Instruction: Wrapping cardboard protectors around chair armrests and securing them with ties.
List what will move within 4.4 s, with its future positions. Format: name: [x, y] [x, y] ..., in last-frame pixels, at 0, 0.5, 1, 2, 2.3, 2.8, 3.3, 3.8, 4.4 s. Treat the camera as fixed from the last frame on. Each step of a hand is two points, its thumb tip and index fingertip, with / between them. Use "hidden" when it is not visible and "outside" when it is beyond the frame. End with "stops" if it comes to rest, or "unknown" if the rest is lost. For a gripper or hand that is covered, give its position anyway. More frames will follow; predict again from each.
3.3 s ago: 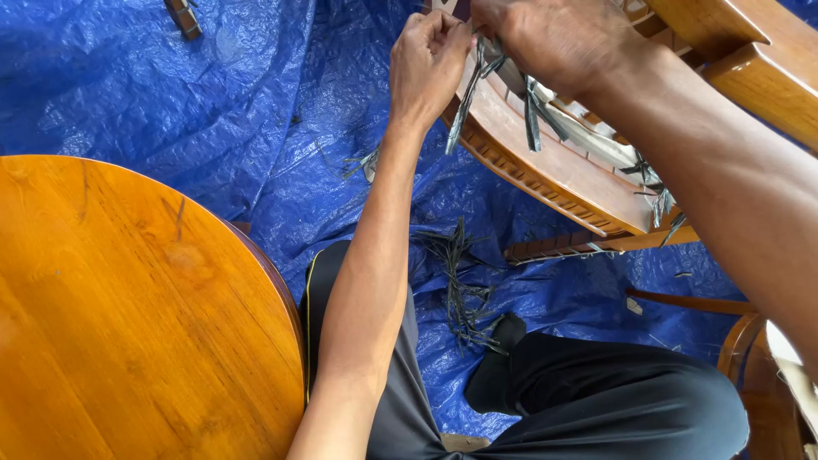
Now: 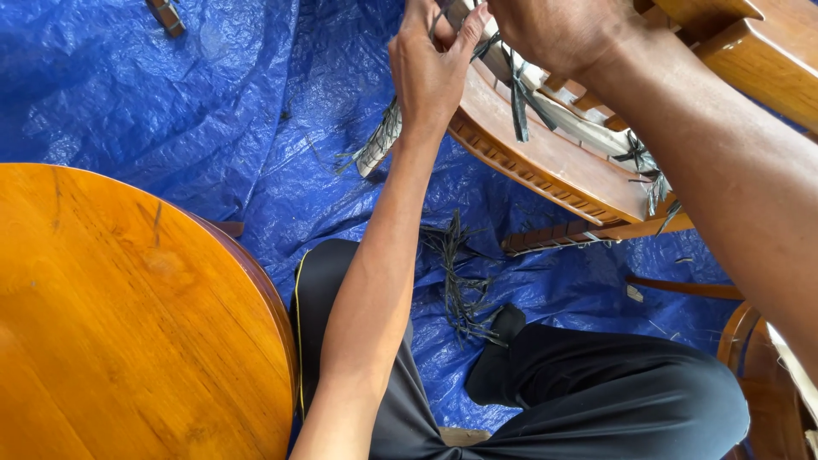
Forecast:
single gray plastic tie: [478, 15] [451, 11] [482, 7] [477, 29] [470, 28] [469, 31] [470, 34] [472, 20] [469, 24]
left hand: [482, 6]/[463, 5] outside [470, 11]/[458, 20] [461, 16]/outside [460, 34]/[463, 15] [472, 36]/[466, 27] [474, 40]/[467, 34] [435, 25]/[398, 8] [481, 46]/[473, 50]

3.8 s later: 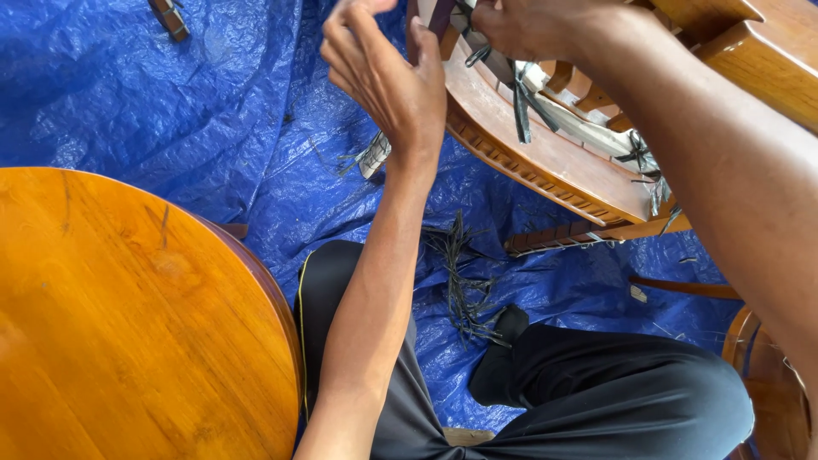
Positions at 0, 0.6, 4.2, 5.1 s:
left hand: [428, 19]/[392, 1] [473, 40]/[465, 44] [796, 411]/[799, 366] [734, 356]/[737, 304]
right hand: [493, 18]/[496, 20] [461, 24]/[467, 26] [638, 345]/[640, 327] outside

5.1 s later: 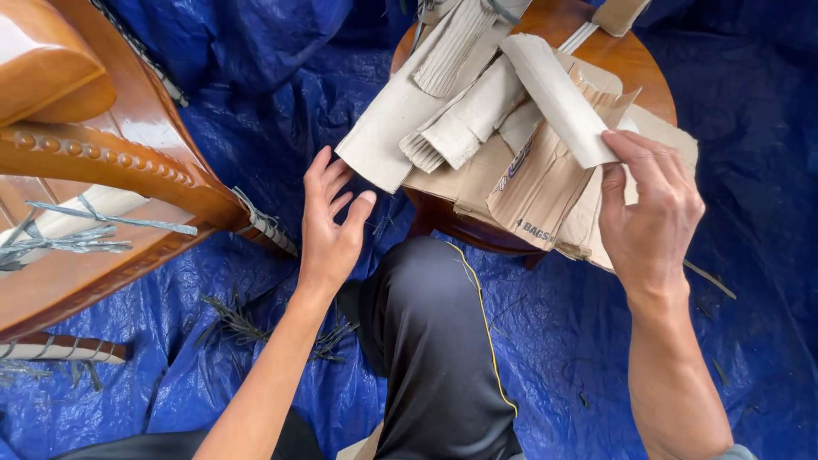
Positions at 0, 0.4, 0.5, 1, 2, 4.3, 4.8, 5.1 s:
wide curled corrugated cardboard sheet: [547, 176] [547, 176] [555, 157] [419, 180] outside hidden outside outside
narrow curled cardboard piece: [559, 100] [572, 83] [579, 83] [597, 79] [577, 64] stops
bundle of gray plastic ties: [266, 336] [266, 336] [266, 336] [266, 336] [266, 336] [292, 331] [280, 251] [265, 154]
left hand: [369, 196]/[326, 146] [539, 269]/[528, 211] [549, 261]/[538, 216] [288, 194]/[304, 201] outside unknown
right hand: [612, 164]/[610, 145] [640, 131]/[637, 120] [657, 127]/[651, 119] [692, 139]/[679, 127] outside [294, 350]/[300, 325] [250, 283]/[252, 287] [255, 120]/[259, 151]

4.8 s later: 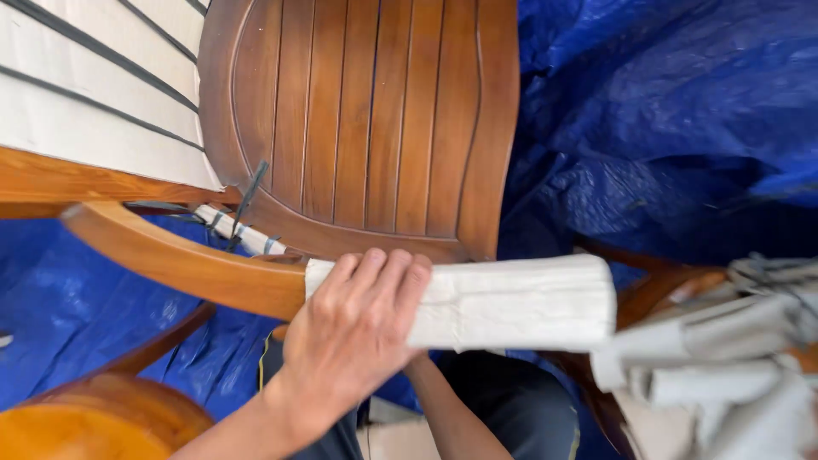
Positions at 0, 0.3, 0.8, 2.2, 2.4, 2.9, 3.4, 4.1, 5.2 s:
wooden armchair with slatted seat: [358, 115] [358, 115] [358, 115] [444, 127] [449, 134] [450, 167] [440, 184] stops
wide curled corrugated cardboard sheet: [458, 304] [499, 286] [531, 333] [493, 427] [488, 417] [491, 439] outside outside outside
bundle of gray plastic ties: [479, 350] [592, 367] [662, 243] [683, 405] [677, 396] [713, 450] outside outside outside
left hand: [421, 314]/[419, 267] [473, 308]/[474, 243] [525, 400]/[519, 311] [175, 254]/[160, 243] [187, 240]/[174, 229] [175, 272]/[159, 242] outside outside [552, 382]/[551, 351]
right hand: [412, 307]/[408, 307] [601, 323]/[578, 342] [637, 279]/[633, 294] [645, 414]/[632, 414] [641, 406]/[621, 406] [664, 450]/[639, 443] outside/[632, 437] [731, 459]/[670, 450] [587, 435]/[602, 421]

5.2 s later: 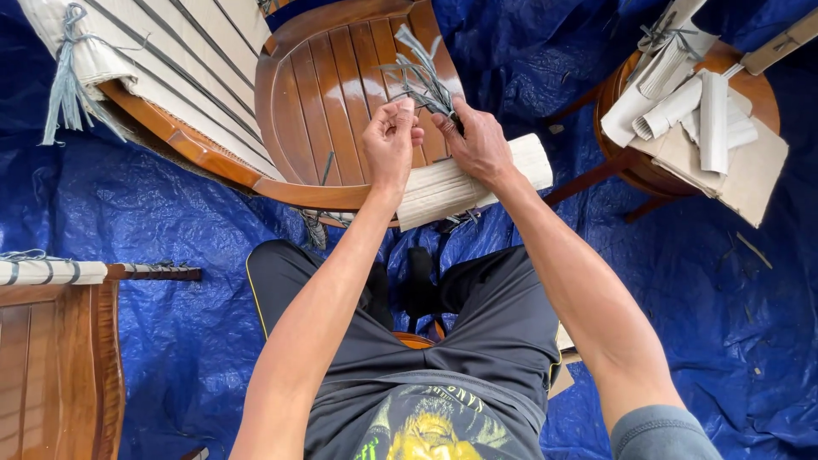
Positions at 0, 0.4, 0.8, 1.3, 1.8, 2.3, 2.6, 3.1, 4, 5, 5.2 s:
wide curled corrugated cardboard sheet: [470, 183] [472, 183] [469, 184] [472, 183] [472, 183] [472, 183] [474, 185] [454, 183] stops
bundle of gray plastic ties: [441, 102] [436, 113] [431, 113] [403, 160] stops
single gray plastic tie: hidden hidden [343, 84] [350, 54] [422, 87] [492, 81] [532, 73] [532, 222] [478, 204] [502, 154] [509, 177]
left hand: [407, 102]/[413, 104] [419, 103]/[421, 109] [355, 77]/[362, 78] [370, 63]/[375, 67] [442, 99]/[439, 102] [474, 167]/[461, 141] [499, 201]/[477, 156] [490, 210]/[462, 153] [508, 178]/[471, 155] [506, 143]/[499, 145] [506, 148]/[501, 146]
right hand: [433, 114]/[449, 118] [426, 125]/[450, 129] [425, 123]/[448, 135] [433, 122]/[445, 78] [442, 127]/[443, 111] [494, 85]/[480, 96] [540, 92]/[520, 90] [529, 229]/[521, 224] [487, 189]/[487, 199] [517, 209]/[507, 200] [521, 208]/[512, 190]

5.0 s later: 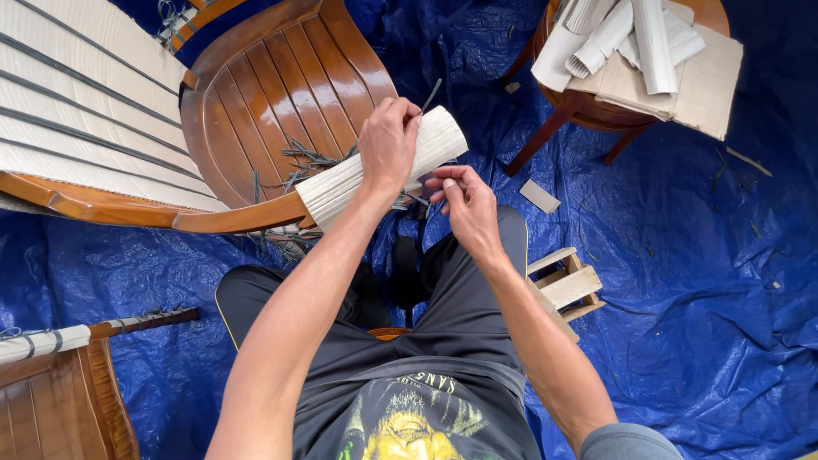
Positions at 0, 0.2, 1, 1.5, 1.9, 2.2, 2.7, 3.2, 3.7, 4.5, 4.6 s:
single gray plastic tie: [419, 128] [431, 148] [421, 132] [432, 145] [424, 140] [432, 152] [431, 157] [440, 159] [435, 152] stops
left hand: [420, 117]/[415, 120] [420, 121]/[415, 120] [413, 140]/[414, 136] [437, 160]/[437, 155] [446, 167]/[446, 160] [430, 129]/[440, 124] [438, 145]/[420, 151] [438, 149]/[432, 151] [429, 114]/[422, 120] [439, 128]/[432, 128] [433, 125]/[427, 127]
right hand: [450, 178]/[440, 172] [452, 176]/[437, 160] [425, 128]/[431, 129] [445, 149]/[445, 144] [438, 165]/[434, 146] [440, 159]/[433, 155] [435, 166]/[440, 161] [435, 164]/[441, 159] [437, 166]/[442, 168] [440, 167]/[440, 170] [438, 170]/[438, 174]

